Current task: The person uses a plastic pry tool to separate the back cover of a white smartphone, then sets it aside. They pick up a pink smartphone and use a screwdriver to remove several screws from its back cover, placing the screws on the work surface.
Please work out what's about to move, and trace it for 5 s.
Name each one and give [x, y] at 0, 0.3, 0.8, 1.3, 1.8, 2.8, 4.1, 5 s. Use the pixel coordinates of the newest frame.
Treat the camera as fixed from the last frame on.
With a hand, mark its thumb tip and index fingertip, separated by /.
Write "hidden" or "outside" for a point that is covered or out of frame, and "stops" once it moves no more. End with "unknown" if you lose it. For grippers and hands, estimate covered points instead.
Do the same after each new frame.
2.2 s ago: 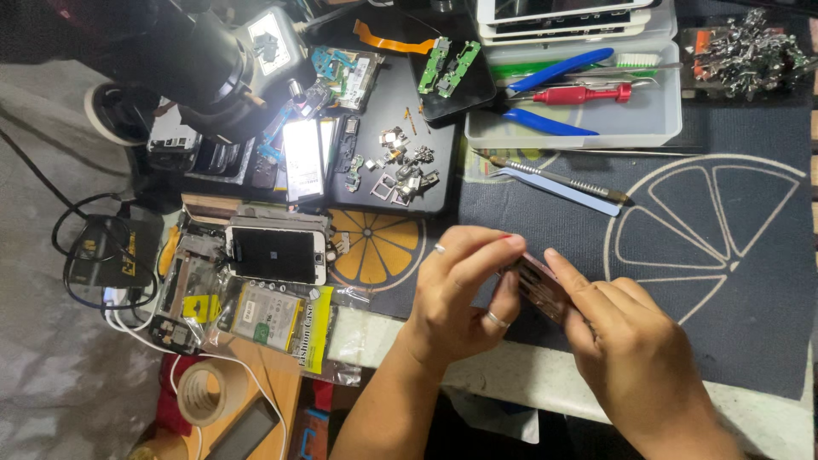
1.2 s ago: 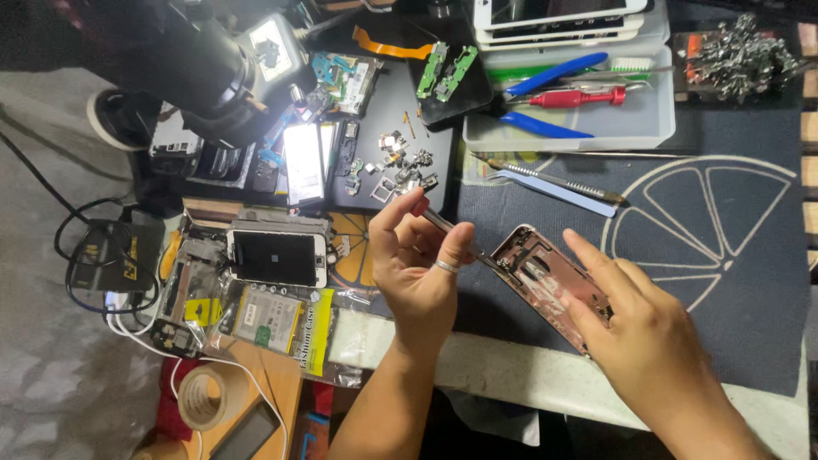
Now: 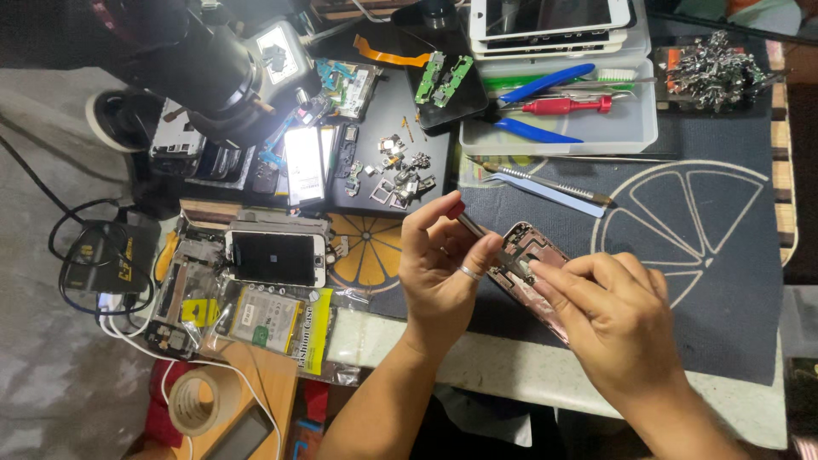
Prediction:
pink smartphone housing: [542, 277] [550, 284] [538, 290] [538, 290] [537, 289] [536, 275] [518, 266] [529, 270]
silver screwdriver with red cap: [481, 233] [454, 238] hidden hidden hidden hidden hidden hidden
left hand: [496, 242]/[457, 197] [463, 240]/[419, 204] [516, 281]/[503, 265] [526, 279]/[512, 263] [535, 292]/[530, 268] [536, 300]/[558, 280] [532, 298]/[557, 276] [529, 288]/[552, 270]
right hand: [545, 293]/[537, 269] [551, 319]/[589, 257] [544, 325]/[572, 290] [546, 323]/[566, 291] [542, 321]/[562, 292] [552, 304]/[556, 284] [547, 311]/[553, 290] [547, 309]/[555, 294]

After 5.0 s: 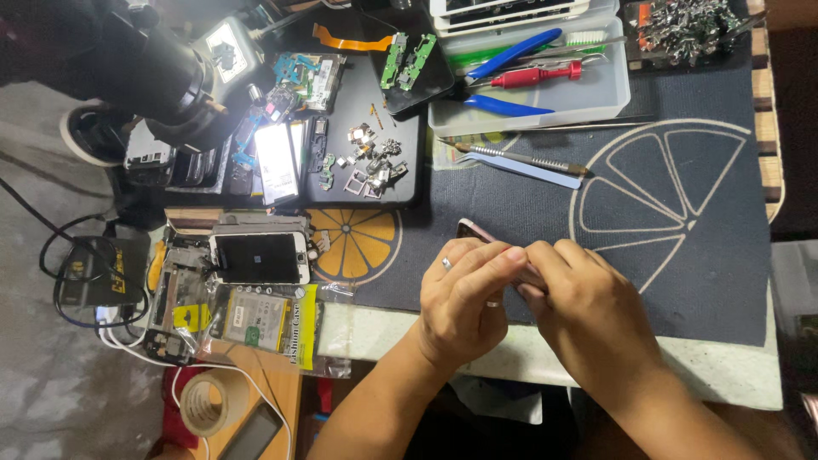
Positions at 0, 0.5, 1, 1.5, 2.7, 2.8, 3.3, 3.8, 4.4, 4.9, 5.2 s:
pink smartphone housing: [504, 250] [504, 252] [507, 256] [500, 251] [515, 261] [520, 264] [515, 259] stops
left hand: [498, 269]/[510, 249] [495, 265]/[501, 248] [498, 261]/[499, 244] [495, 269]/[507, 253] [510, 263]/[506, 241] [502, 263]/[510, 245] [502, 265]/[498, 251] [508, 274]/[503, 253] [502, 263]/[495, 249] stops

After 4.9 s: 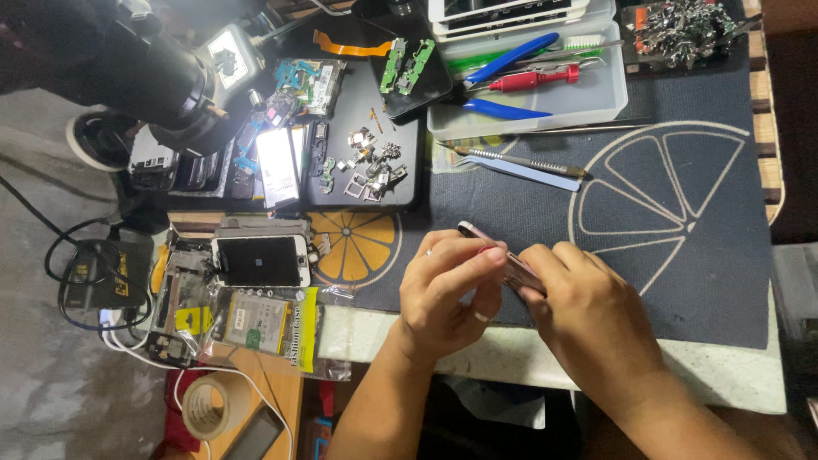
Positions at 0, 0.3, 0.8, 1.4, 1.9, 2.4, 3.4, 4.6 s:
silver screwdriver with red cap: hidden hidden hidden [460, 248] [427, 225] [425, 227] [401, 244] [427, 246]
left hand: [500, 267]/[494, 250] [502, 268]/[491, 249] [499, 264]/[485, 248] [486, 250]/[445, 232] [435, 224]/[389, 199] [433, 227]/[385, 207] [409, 248]/[364, 236] [442, 251]/[413, 240]
right hand: [520, 290]/[529, 272] [520, 292]/[527, 270] [518, 289]/[528, 269] [520, 289]/[531, 267] [529, 288]/[544, 214] [529, 271]/[528, 256] [507, 294]/[524, 223] [513, 296]/[515, 236]

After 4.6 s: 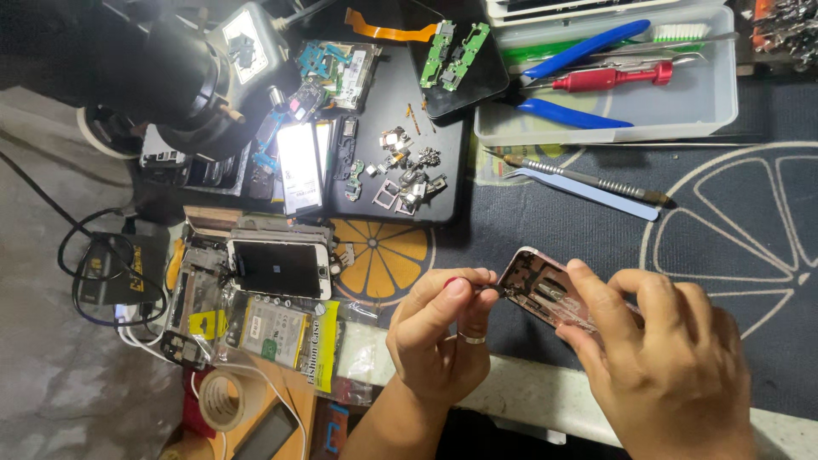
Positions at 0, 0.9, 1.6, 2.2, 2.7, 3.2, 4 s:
pink smartphone housing: [552, 294] [542, 305] [565, 326] [553, 325] [549, 326] [548, 324] [533, 356]
silver screwdriver with red cap: [473, 286] [485, 288] [477, 290] [492, 299] [501, 302] [504, 302] hidden
left hand: [489, 288]/[458, 284] [506, 294]/[483, 288] [502, 291]/[459, 284] [519, 304]/[481, 296] [532, 307]/[497, 300] [534, 310]/[506, 303] [510, 354]/[510, 349]
right hand: [565, 332]/[576, 266] [560, 326]/[555, 280] [577, 358]/[593, 300] [568, 359]/[572, 301] [565, 358]/[571, 300] [564, 357]/[565, 298] [563, 367]/[554, 333]

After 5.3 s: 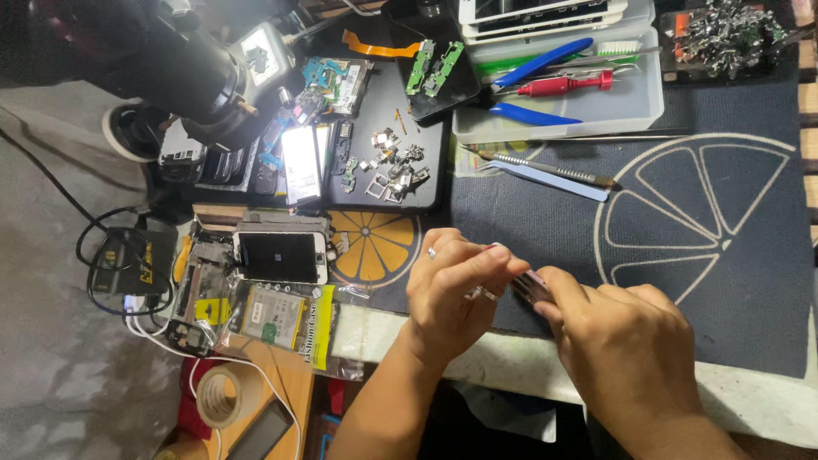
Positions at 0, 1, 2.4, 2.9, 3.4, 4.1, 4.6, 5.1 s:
left hand: [521, 263]/[503, 249] [505, 255]/[498, 240] [514, 260]/[495, 245] [501, 264]/[489, 247] [503, 263]/[496, 249] [518, 259]/[491, 239] [500, 256]/[487, 239] [501, 258]/[478, 241]

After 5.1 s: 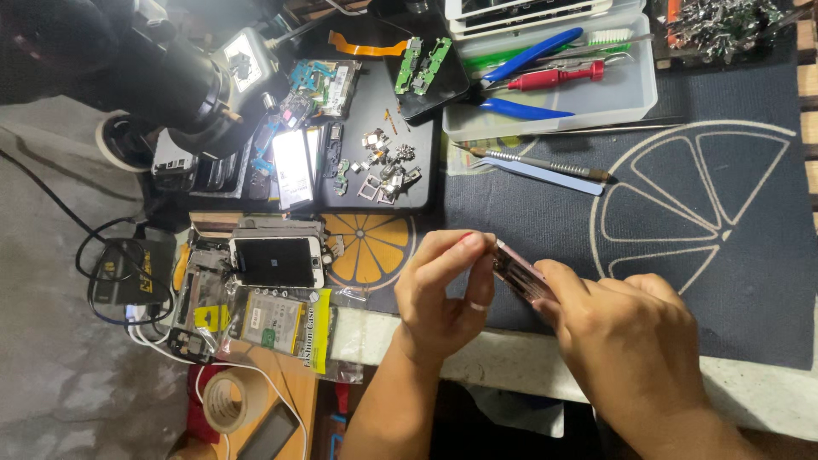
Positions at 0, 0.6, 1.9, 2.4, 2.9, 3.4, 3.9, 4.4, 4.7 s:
pink smartphone housing: [527, 277] [531, 280] [550, 273] [534, 263] [535, 258] [546, 277] [543, 301] stops
silver screwdriver with red cap: [487, 245] [496, 255] [427, 264] [445, 268] [469, 267] [430, 271] [454, 276] [466, 275] [465, 277]
left hand: [493, 257]/[467, 241] [500, 260]/[484, 240] [444, 269]/[381, 250] [470, 283]/[399, 256] [498, 281]/[436, 252] [446, 278]/[390, 268] [475, 280]/[438, 271] [488, 282]/[459, 265] [484, 279]/[454, 266]
right hand: [532, 303]/[545, 269] [537, 296]/[549, 271] [557, 301]/[570, 231] [531, 295]/[532, 276] [520, 293]/[519, 271] [559, 313]/[582, 237] [551, 319]/[572, 271] stops

